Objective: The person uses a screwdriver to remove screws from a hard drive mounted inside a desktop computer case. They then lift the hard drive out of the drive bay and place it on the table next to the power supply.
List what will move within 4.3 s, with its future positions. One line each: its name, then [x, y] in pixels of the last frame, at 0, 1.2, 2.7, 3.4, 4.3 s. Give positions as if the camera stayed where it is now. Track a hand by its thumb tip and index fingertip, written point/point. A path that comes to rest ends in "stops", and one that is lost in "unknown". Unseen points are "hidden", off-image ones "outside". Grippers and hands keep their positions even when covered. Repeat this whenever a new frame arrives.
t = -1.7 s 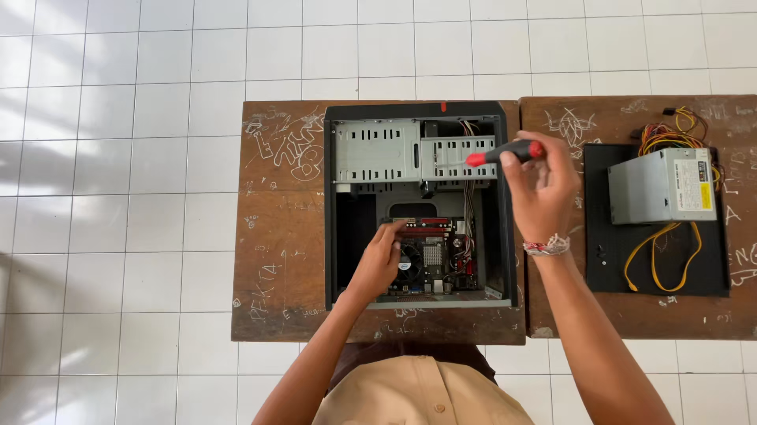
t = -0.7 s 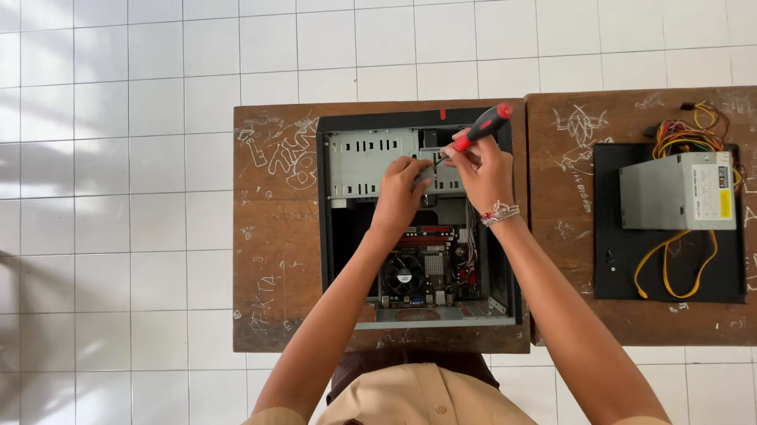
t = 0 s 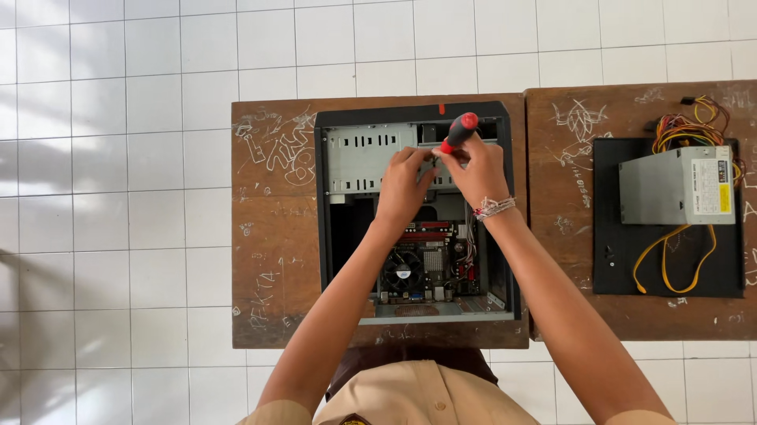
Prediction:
left hand: [433, 166]/[433, 155] [437, 157]/[439, 147] [455, 154]/[447, 142] [442, 152]/[450, 139] [454, 159]/[457, 131]
right hand: [440, 150]/[448, 140] [433, 128]/[443, 104] [445, 131]/[446, 106] [446, 144]/[441, 107] [441, 150]/[455, 115]

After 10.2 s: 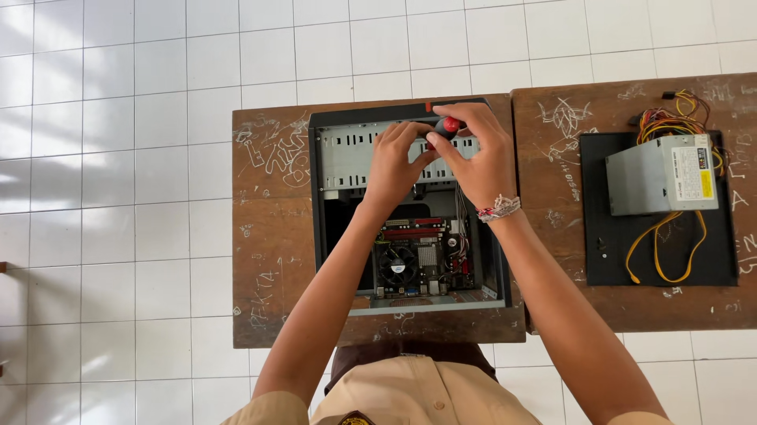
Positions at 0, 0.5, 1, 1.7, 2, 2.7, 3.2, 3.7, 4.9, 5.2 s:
red and black screwdriver: [445, 129] [446, 129] [448, 129] [450, 133] [453, 132] [469, 143] [470, 244] [469, 303] [704, 278] [749, 266]
small metal screw: hidden hidden hidden hidden hidden [406, 172] [427, 263] [441, 315] [708, 282] outside
left hand: [437, 151]/[432, 131] [439, 151]/[434, 131] [441, 152]/[434, 132] [416, 164]/[417, 144] [418, 160]/[417, 147] [412, 168]/[411, 164] [422, 257]/[422, 244] [431, 299]/[436, 287] [655, 267]/[648, 261] [703, 261]/[695, 255]
right hand: [430, 132]/[435, 108] [432, 131]/[439, 110] [433, 130]/[440, 108] [441, 127]/[448, 108] [445, 127]/[453, 109] [461, 138]/[476, 115] [451, 242]/[442, 228] [439, 296]/[441, 281] [666, 269]/[669, 260] [713, 261]/[717, 252]

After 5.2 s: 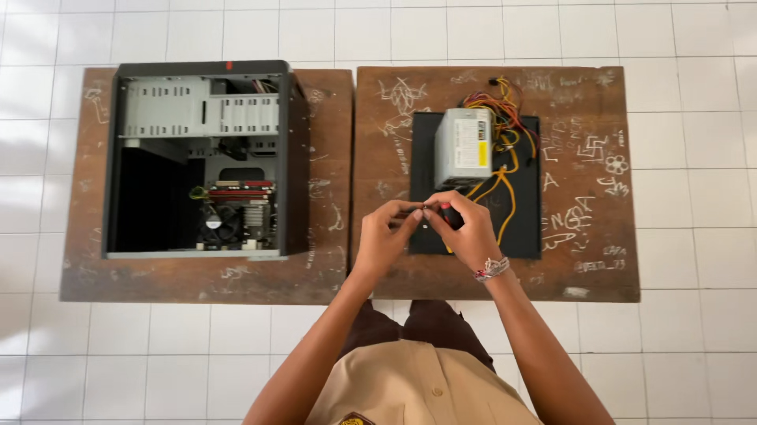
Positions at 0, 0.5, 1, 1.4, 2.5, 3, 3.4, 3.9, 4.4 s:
red and black screwdriver: [451, 216] [466, 211] [433, 221] [458, 217] [299, 231] [235, 212] [159, 189] [163, 179] [172, 172]
small metal screw: [423, 208] [445, 201] [422, 219] [425, 215] hidden hidden hidden hidden hidden
left hand: [420, 212]/[421, 209] [434, 208]/[436, 201] [406, 223]/[412, 208] [406, 226]/[413, 213] [247, 232]/[255, 219] [233, 224]/[246, 214] [167, 216]/[180, 208] [163, 192]/[177, 197] [167, 187]/[186, 190]
right hand: [425, 211]/[425, 203] [441, 204]/[443, 197] [425, 225]/[424, 221] [445, 220]/[441, 206] [284, 224]/[292, 198] [220, 204]/[231, 192] [115, 182]/[136, 174] [202, 163]/[255, 155] [214, 150]/[246, 153]

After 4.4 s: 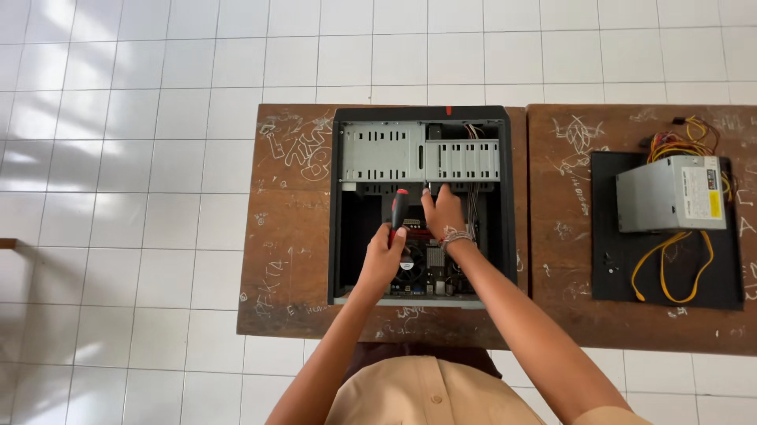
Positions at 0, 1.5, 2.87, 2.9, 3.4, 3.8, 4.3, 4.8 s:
hard drive with blue and white label: [433, 184] [435, 193] [433, 199] [433, 200] [433, 202] [434, 205] [433, 209] [436, 214]
right hand: [424, 191]/[440, 191] [426, 209]/[435, 200] [425, 208]/[439, 207] [425, 208]/[439, 208] [424, 214]/[439, 213] [424, 222]/[440, 218] [426, 233]/[440, 225] [431, 237]/[444, 230]

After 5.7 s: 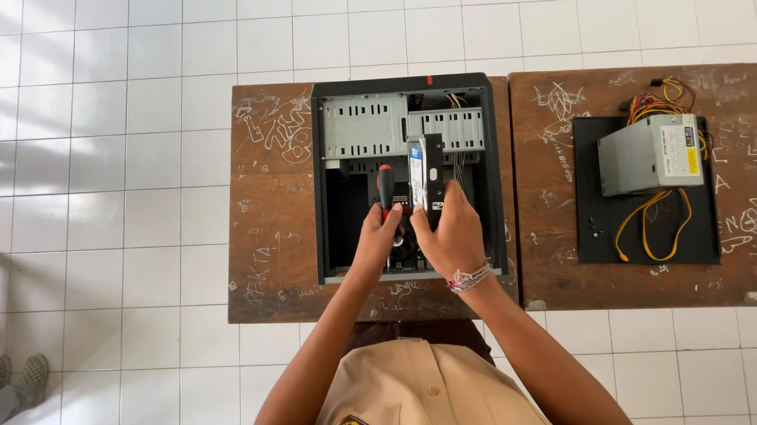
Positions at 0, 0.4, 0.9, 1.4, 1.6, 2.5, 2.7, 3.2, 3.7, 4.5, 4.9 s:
red and black screwdriver: [386, 192] [383, 189] [404, 208] [390, 204] [393, 205] [483, 231] [504, 238] [504, 216] [550, 191] [611, 190] [553, 209]
hard drive with blue and white label: [426, 177] [424, 184] [445, 218] [420, 228] [420, 232] [538, 240] [554, 243] [544, 236] [602, 219] [667, 196] [586, 176]
left hand: [396, 205]/[401, 216] [388, 201]/[397, 215] [430, 200]/[413, 200] [394, 225]/[415, 214] [397, 224]/[421, 215] [513, 248]/[479, 218] [540, 253]/[500, 221] [536, 223]/[493, 213] [580, 203]/[536, 197] [636, 202]/[624, 207] [574, 221]/[568, 225]
right hand: [422, 207]/[432, 196] [428, 205]/[428, 187] [460, 229]/[449, 206] [420, 257]/[422, 239] [417, 263]/[426, 249] [564, 239]/[544, 240] [577, 243]/[555, 243] [553, 262]/[545, 251] [629, 259]/[637, 241] [702, 211]/[675, 188] [591, 184]/[589, 185]

